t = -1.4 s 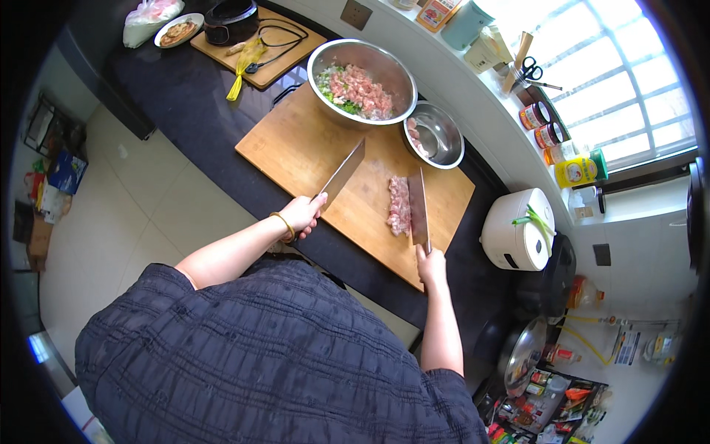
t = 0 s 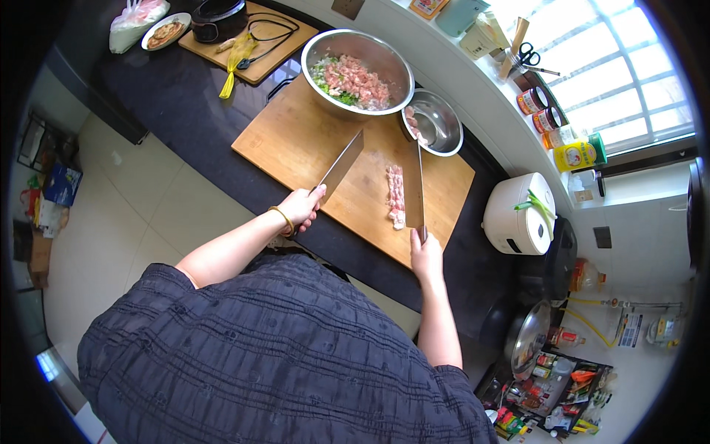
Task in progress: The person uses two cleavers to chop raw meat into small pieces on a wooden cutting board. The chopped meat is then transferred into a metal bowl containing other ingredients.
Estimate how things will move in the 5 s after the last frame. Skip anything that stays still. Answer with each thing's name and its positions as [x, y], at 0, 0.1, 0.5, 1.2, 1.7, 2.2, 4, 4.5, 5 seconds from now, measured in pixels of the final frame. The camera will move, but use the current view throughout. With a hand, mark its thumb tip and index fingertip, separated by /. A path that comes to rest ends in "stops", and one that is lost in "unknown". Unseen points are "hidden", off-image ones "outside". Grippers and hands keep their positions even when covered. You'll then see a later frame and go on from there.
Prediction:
cleaver with black handle: [343, 167] [343, 167] [337, 166] [388, 161] [389, 170] [364, 176] [360, 170] stops
cleaver with wooden handle: [415, 186] [405, 203] [408, 201] [423, 248] [405, 206] [426, 203] [411, 207] [423, 205] [400, 208]
right hand: [411, 232]/[415, 241] [405, 239]/[409, 247] [410, 241]/[413, 249] [410, 278]/[396, 289] [386, 225]/[372, 235] [410, 238]/[412, 248] [387, 233]/[388, 242] [402, 232]/[399, 244] [375, 235]/[374, 244]

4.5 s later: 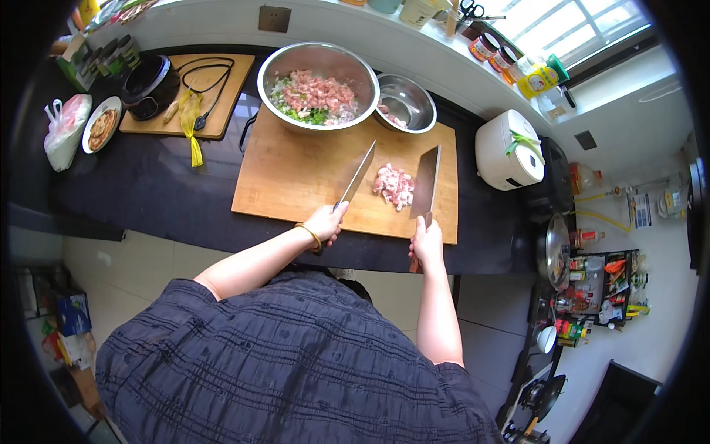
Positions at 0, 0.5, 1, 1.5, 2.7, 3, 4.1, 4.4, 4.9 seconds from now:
cleaver with black handle: [357, 179] [360, 179] [356, 179] [356, 181] [353, 179] [350, 180] [347, 182] [338, 177] [340, 177]
cleaver with wooden handle: [426, 184] [406, 195] [414, 175] [408, 187] [396, 184] [394, 184] [397, 166] [394, 164] [383, 178]
left hand: [348, 202]/[340, 222] [351, 203]/[343, 223] [347, 204]/[340, 224] [346, 205]/[339, 226] [346, 203]/[339, 225] [343, 204]/[337, 226] [339, 208]/[333, 229] [332, 203]/[327, 224] unknown
right hand: [419, 216]/[420, 226] [396, 228]/[397, 236] [402, 215]/[404, 224] [404, 218]/[404, 229] [395, 215]/[394, 224] [391, 217]/[393, 227] [390, 209]/[391, 213] [389, 208]/[391, 211] [387, 214]/[391, 224]

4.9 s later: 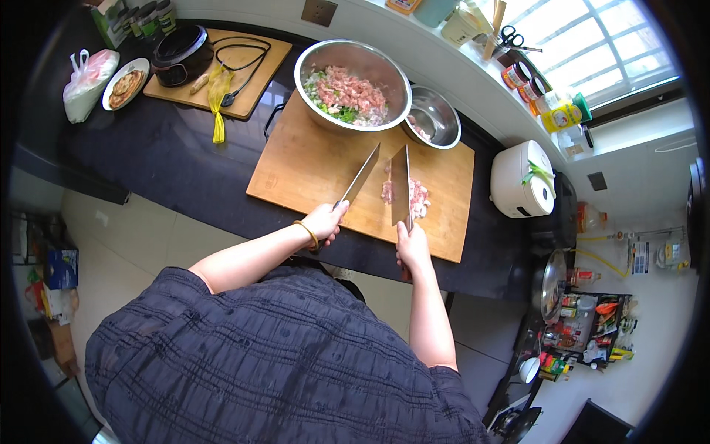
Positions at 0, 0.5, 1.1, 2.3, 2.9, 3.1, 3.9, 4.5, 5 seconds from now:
cleaver with wooden handle: [402, 186] [398, 190] [415, 177] [419, 191] [432, 176] [427, 186] [400, 194] [396, 193] [401, 184]
right hand: [400, 222]/[402, 233] [393, 228]/[398, 234] [419, 216]/[421, 220] [441, 226]/[445, 227] [447, 211]/[451, 214] [446, 216]/[451, 218] [418, 227]/[423, 231] [414, 228]/[421, 231] [413, 223]/[418, 224]

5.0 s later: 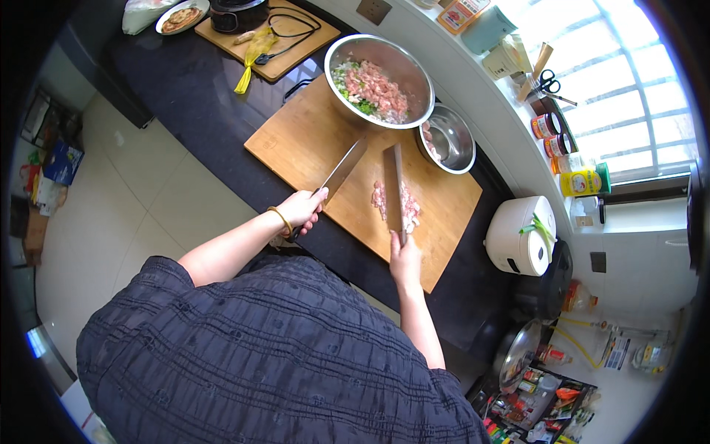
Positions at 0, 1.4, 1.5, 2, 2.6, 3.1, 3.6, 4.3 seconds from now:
cleaver with wooden handle: [395, 191] [409, 193] [397, 207] [406, 195] [406, 199] [423, 199] [429, 206] [411, 226]
right hand: [393, 233]/[399, 237] [412, 239]/[418, 245] [407, 247]/[414, 253] [414, 237]/[420, 246] [417, 237]/[424, 245] [418, 239]/[422, 246] [427, 244]/[430, 252] [397, 253]/[386, 262]

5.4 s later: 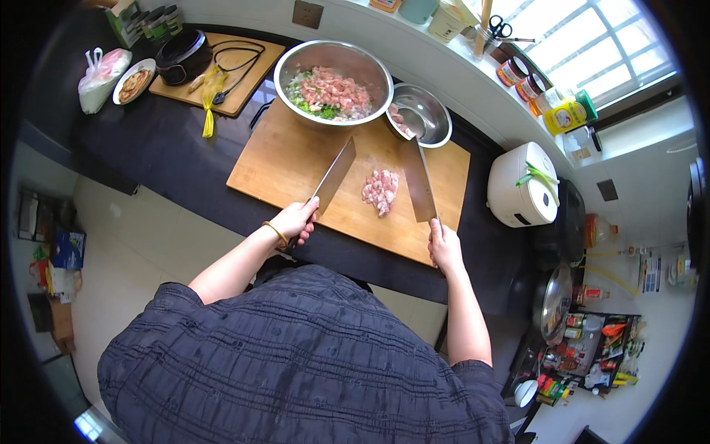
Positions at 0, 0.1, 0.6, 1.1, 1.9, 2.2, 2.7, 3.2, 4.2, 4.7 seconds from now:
cleaver with wooden handle: [419, 181] [417, 181] [402, 178] [393, 184] [391, 188] [392, 182] [393, 189] [402, 176] [391, 189] [387, 193]
right hand: [433, 220]/[433, 239] [427, 223]/[427, 234] [420, 218]/[421, 231] [407, 217]/[409, 236] [400, 221]/[404, 236] [402, 216]/[403, 234] [398, 228]/[401, 243] [406, 222]/[407, 239] [400, 225]/[403, 243] [397, 230]/[399, 244]

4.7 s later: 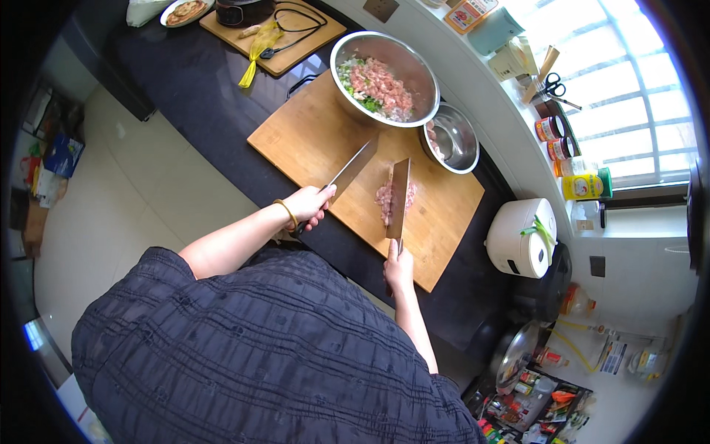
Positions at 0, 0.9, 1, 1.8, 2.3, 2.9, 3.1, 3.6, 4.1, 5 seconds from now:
cleaver with black handle: [351, 170] [344, 170] [345, 170] [348, 169] [352, 172] [358, 189] [357, 191] [356, 192] [355, 186] [353, 184]
cleaver with wooden handle: [398, 200] [371, 219] [371, 221] [431, 217] [427, 186] [426, 181] [424, 177] [413, 184] [410, 196] [410, 204]
left hand: [335, 185]/[324, 207] [326, 183]/[316, 205] [327, 184]/[315, 205] [329, 186]/[318, 206] [337, 194]/[328, 216] [345, 212]/[341, 234] [347, 216]/[343, 238] [346, 217]/[341, 238] [342, 209]/[336, 231] [340, 204]/[332, 226]
right hand: [398, 238]/[394, 252] [371, 263]/[384, 271] [368, 265]/[382, 272] [434, 249]/[421, 263] [434, 233]/[433, 237] [434, 223]/[436, 228] [437, 216]/[437, 227] [432, 218]/[437, 226] [428, 230]/[432, 237] [425, 242]/[430, 251]

